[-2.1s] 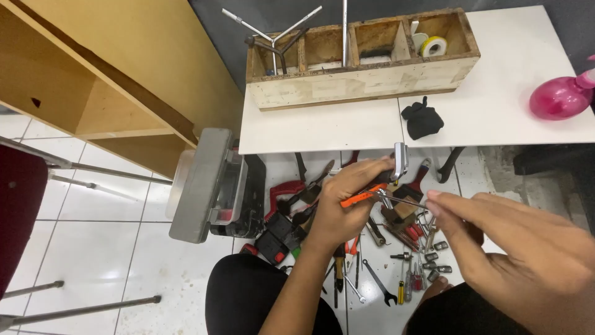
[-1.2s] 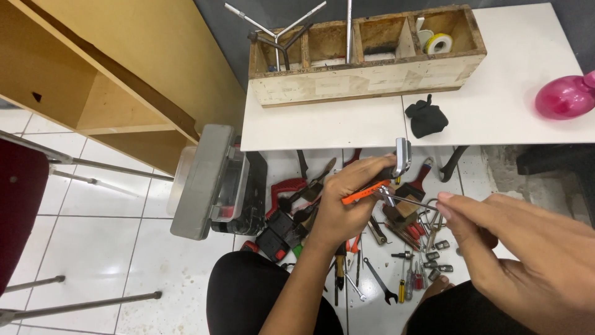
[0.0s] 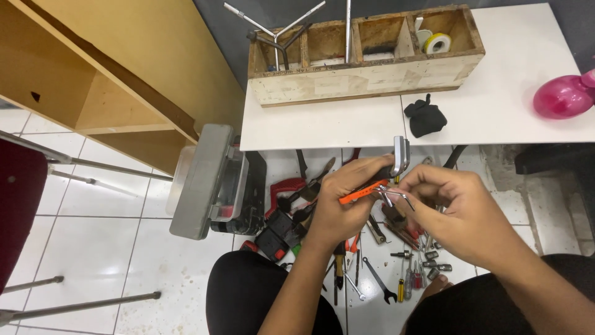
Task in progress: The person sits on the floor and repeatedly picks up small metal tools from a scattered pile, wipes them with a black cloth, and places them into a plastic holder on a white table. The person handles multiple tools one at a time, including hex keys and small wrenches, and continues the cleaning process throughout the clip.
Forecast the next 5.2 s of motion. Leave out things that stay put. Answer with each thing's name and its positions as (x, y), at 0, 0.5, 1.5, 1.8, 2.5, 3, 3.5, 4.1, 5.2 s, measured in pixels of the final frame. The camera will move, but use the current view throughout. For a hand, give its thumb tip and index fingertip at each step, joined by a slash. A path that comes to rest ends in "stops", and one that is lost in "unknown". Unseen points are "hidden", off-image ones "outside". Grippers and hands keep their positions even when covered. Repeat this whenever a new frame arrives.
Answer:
hex key set in orange and black holder: (383, 181) (387, 181) (352, 159) (347, 155) (340, 131) (341, 118) (344, 113) (341, 134) (341, 134)
left hand: (378, 187)/(392, 161) (377, 188)/(396, 164) (359, 153)/(354, 133) (350, 153)/(343, 137) (327, 141)/(323, 138) (327, 126)/(326, 125) (329, 133)/(320, 125) (384, 189)/(378, 196) (353, 242)/(350, 240)
right hand: (392, 199)/(397, 207) (382, 191)/(415, 222) (360, 217)/(356, 178) (353, 194)/(357, 179) (362, 149)/(362, 130) (362, 135)/(360, 107) (376, 119)/(387, 130) (373, 228)/(375, 234) (373, 237)/(380, 228)

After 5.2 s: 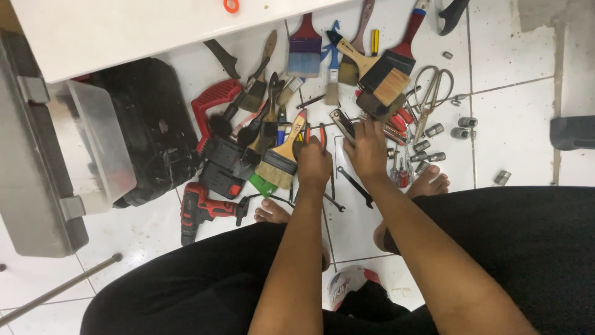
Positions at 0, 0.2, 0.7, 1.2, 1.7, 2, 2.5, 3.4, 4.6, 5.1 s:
thin silver hex key: (336, 154) (336, 154) (336, 154) (336, 154) (340, 146) hidden hidden (339, 93) (334, 99) (330, 126)
tiny dark hex key: hidden hidden (355, 131) (350, 128) (359, 130) (353, 133) (352, 132) (356, 151) stops
black cloth: hidden hidden hidden hidden hidden hidden hidden hidden outside (404, 63)
folding metal multi-tool: (343, 125) (344, 123) (292, 113) (290, 128) (297, 134) stops
left hand: (323, 150)/(319, 147) (326, 140)/(323, 143) (305, 116)/(296, 117) (306, 129)/(290, 133) (340, 143)/(337, 140) (336, 144)/(331, 151) (336, 143)/(334, 149) (349, 105)/(347, 99) (297, 141)/(339, 130) (293, 135)/(337, 141)
right hand: (348, 139)/(356, 126) (349, 138)/(354, 129) (316, 139)/(323, 129) (360, 139)/(357, 135) (359, 140)/(358, 134) (357, 147)/(358, 144) (357, 141)/(357, 138) (356, 85)/(354, 85) outside (411, 127)/(428, 84)

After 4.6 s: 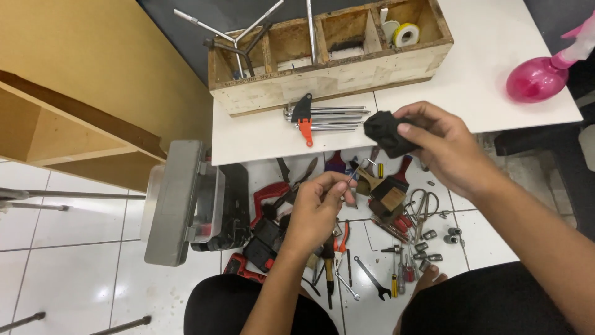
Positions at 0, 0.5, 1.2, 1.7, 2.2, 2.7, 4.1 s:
thin silver hex key: (356, 171) (354, 182) (358, 177) (361, 163) (350, 170) hidden (322, 166)
black cloth: (390, 133) (380, 161) (385, 157) (370, 149) (371, 159) (369, 168) (354, 189)
left hand: (342, 184)/(358, 182) (340, 183)/(357, 186) (346, 184)/(361, 186) (351, 175)/(369, 181) (347, 170)/(347, 163) (341, 172)/(350, 168) (303, 159)/(311, 163)
right hand: (400, 134)/(392, 120) (379, 175)/(381, 161) (389, 167)/(389, 157) (384, 158)/(390, 142) (366, 173)/(372, 142) (362, 184)/(363, 156) (350, 206)/(352, 180)

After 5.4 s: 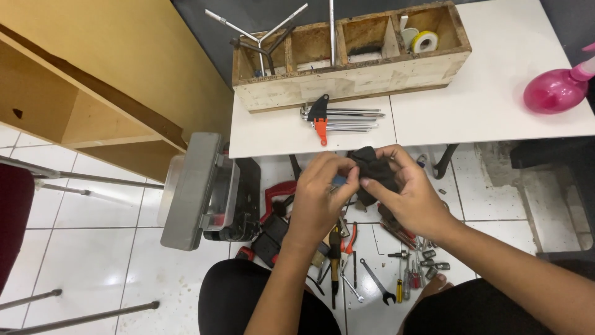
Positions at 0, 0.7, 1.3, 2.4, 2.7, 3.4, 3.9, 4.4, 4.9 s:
thin silver hex key: hidden hidden (335, 158) (324, 166) (358, 188) (383, 185) (377, 173) (383, 165) (361, 156)
black cloth: (374, 173) (378, 172) (375, 184) (373, 191) (373, 172) (397, 154) (395, 150) (425, 117) (406, 121)
left hand: (355, 170)/(356, 168) (353, 162)/(357, 162) (318, 146)/(319, 148) (294, 140)/(298, 141) (351, 159)/(352, 160) (381, 191)/(390, 207) (373, 191)/(382, 206) (376, 193)/(385, 206) (363, 177)/(368, 184)
right hand: (367, 184)/(370, 161) (365, 183)/(375, 165) (362, 199)/(369, 180) (362, 204)/(366, 187) (368, 176)/(367, 163) (384, 157)/(400, 146) (381, 155)/(393, 136) (415, 116)/(432, 106) (398, 135)/(407, 108)

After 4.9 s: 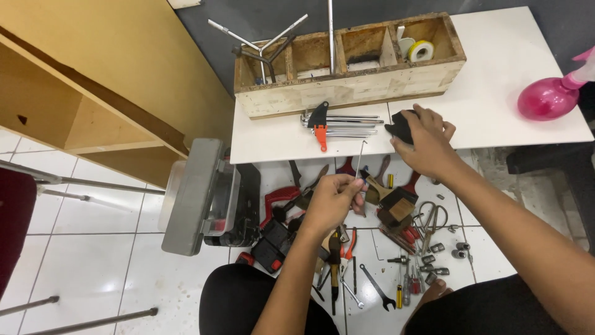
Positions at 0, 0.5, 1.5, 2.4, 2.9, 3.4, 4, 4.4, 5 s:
hex key set in orange and black holder: (332, 125) (332, 125) (326, 126) (336, 160) (354, 166) (356, 169) (356, 178) (358, 186) (361, 187)
thin silver hex key: (360, 160) (368, 173) (391, 146) (389, 143) (373, 165) (369, 167) (361, 173) hidden hidden
left hand: (362, 181)/(367, 187) (362, 188)/(364, 189) (324, 132)/(317, 135) (321, 167)/(324, 169) (333, 177)/(341, 176) (328, 181)/(342, 176) (332, 182)/(344, 181) (349, 184)/(354, 184) (355, 178)/(357, 183)
right hand: (396, 140)/(404, 114) (376, 156)/(368, 160) (406, 130)/(395, 132) (424, 117)/(410, 128) (401, 152)/(385, 158) (397, 154)/(384, 159) (384, 159)/(360, 165) (372, 179)/(360, 174) (377, 177)/(365, 169)

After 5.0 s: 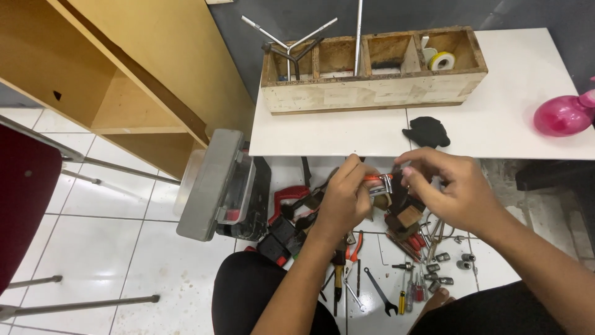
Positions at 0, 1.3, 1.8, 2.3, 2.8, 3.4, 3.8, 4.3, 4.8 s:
hex key set in orange and black holder: (386, 181) (389, 176) (393, 174) (397, 173) (397, 173) (397, 174) (396, 174) (393, 174) (389, 161)
left hand: (378, 175)/(379, 179) (374, 171)/(375, 172) (380, 177)/(381, 169) (385, 184)/(388, 170) (380, 181)/(386, 167) (380, 184)/(391, 175) (383, 182)/(392, 181) (373, 170)/(376, 156) (380, 181)/(379, 187)
right hand: (402, 173)/(390, 165) (388, 190)/(386, 161) (394, 182)/(390, 169) (396, 178)/(392, 165) (395, 178)/(393, 165) (395, 181)/(393, 169) (397, 182)/(394, 169) (402, 181)/(397, 167) (405, 164)/(403, 147)

